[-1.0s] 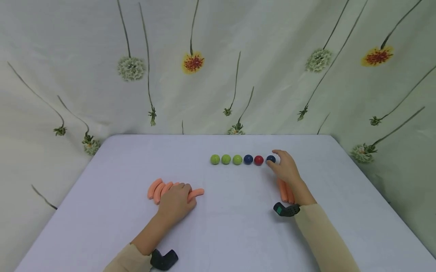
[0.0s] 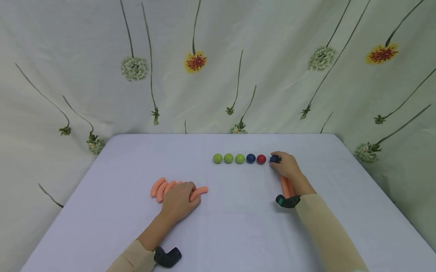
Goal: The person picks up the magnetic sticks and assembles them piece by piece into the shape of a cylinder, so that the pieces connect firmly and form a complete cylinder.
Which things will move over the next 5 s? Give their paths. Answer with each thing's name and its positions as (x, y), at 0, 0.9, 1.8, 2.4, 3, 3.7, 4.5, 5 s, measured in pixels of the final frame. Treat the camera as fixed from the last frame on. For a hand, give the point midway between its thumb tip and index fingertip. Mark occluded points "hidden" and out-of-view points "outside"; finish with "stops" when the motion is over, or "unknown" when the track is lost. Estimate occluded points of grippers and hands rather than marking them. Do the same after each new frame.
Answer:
dark blue magnetic ball: (275, 159) (276, 163) (262, 170) (247, 174) (239, 175) (236, 177) stops
curved peach magnetic stick: (198, 192) (200, 189) (218, 180) (223, 179) (224, 178) (223, 180) stops
left hand: (187, 195) (187, 193) (209, 183) (213, 182) (214, 180) (212, 184) (217, 183) (217, 183)
right hand: (262, 158) (264, 162) (250, 169) (234, 174) (227, 175) (224, 176) stops

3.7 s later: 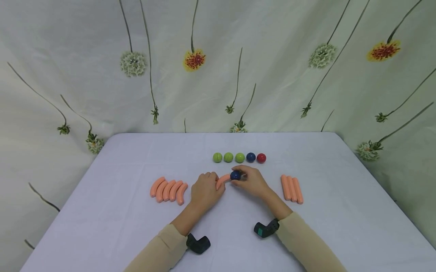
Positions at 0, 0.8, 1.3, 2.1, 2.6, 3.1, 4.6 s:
dark blue magnetic ball: (236, 176) (236, 178) (235, 178) (233, 182) stops
left hand: (211, 183) (216, 183) (216, 183) (210, 178) (208, 176) (212, 178) (180, 182)

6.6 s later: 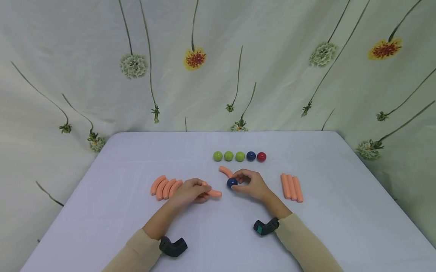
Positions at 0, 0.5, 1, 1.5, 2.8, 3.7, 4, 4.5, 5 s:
dark blue magnetic ball: (232, 184) (232, 184) (232, 183) (232, 183) (232, 182) (231, 181) (229, 184) (227, 184) (224, 187)
curved peach magnetic stick: (226, 171) (226, 171) (226, 171) (226, 170) (224, 172) (219, 178) (218, 183) (216, 193) (218, 204)
curved peach magnetic stick: (212, 192) (218, 192) (220, 190) (221, 190) (226, 193) (234, 198) (238, 200) (241, 190) (236, 187)
left hand: (201, 187) (207, 187) (209, 185) (209, 185) (215, 194) (208, 179) (209, 183) (211, 189) (215, 184)

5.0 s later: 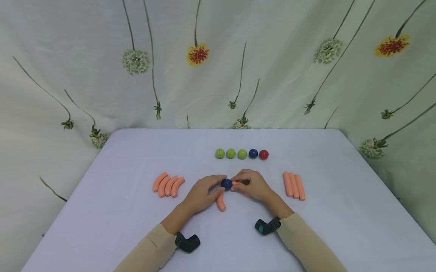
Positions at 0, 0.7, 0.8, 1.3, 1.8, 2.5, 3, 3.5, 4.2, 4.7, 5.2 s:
red magnetic ball: (264, 155) (264, 155) (264, 155) (264, 155) (264, 155) (264, 155) (264, 154) (264, 155) (249, 178) stops
curved peach magnetic stick: (238, 184) (235, 179) stops
right hand: (222, 184) (224, 178) (225, 177) (225, 176) (227, 173) (255, 146) (254, 153) (254, 154) (240, 177) stops

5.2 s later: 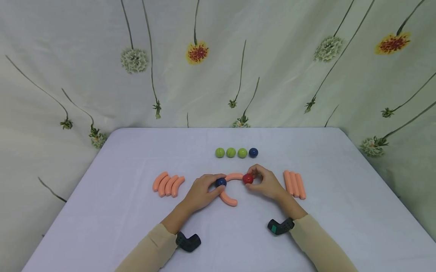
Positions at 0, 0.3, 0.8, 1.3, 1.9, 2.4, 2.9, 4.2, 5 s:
dark blue magnetic ball: (221, 183) (221, 183) (221, 185) (227, 191) (225, 204) (219, 205) stops
red magnetic ball: (248, 179) (247, 178) (246, 176) (246, 174) (239, 181) (233, 182) (229, 179) stops
dark blue magnetic ball: (253, 153) (253, 153) (253, 153) (253, 153) (253, 153) (253, 153) (253, 153) (255, 155) (249, 175)
curved peach magnetic stick: (228, 199) (228, 200) (228, 201) (238, 204) (240, 214) (234, 216) (235, 211) stops
curved peach magnetic stick: (234, 176) (234, 175) (233, 175) (234, 178) (227, 187) (222, 188) (219, 186) stops
right hand: (238, 179) (237, 178) (237, 176) (239, 173) (235, 179) (235, 178) (239, 172) (245, 156) (240, 176)

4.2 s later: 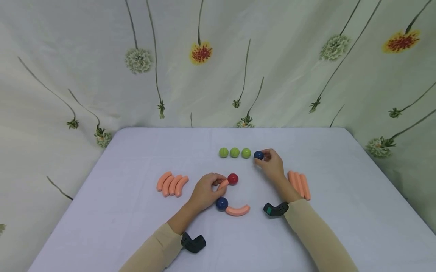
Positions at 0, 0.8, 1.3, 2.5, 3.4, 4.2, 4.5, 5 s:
dark blue magnetic ball: (221, 203) (221, 204) (219, 198) (219, 198) (232, 205) (253, 200) (252, 199) (247, 191)
red magnetic ball: (233, 179) (232, 179) (224, 173) (223, 173) (224, 180) (223, 195) (221, 193) (222, 206)
dark blue magnetic ball: (259, 156) (253, 176) (249, 184) (247, 189) (244, 181) (239, 176) (238, 176) (227, 173)
curved peach magnetic stick: (238, 212) (237, 212) (235, 203) (236, 202) (245, 197) (250, 185) (250, 186) (240, 178)
curved peach magnetic stick: (222, 186) (221, 186) (216, 181) (216, 181) (221, 196) (237, 207) stops
left hand: (218, 184) (217, 183) (211, 178) (210, 178) (218, 181) (222, 196) (221, 194) (222, 188)
right hand: (249, 156) (244, 176) (239, 185) (238, 189) (235, 182) (241, 178) (236, 187) (238, 189)

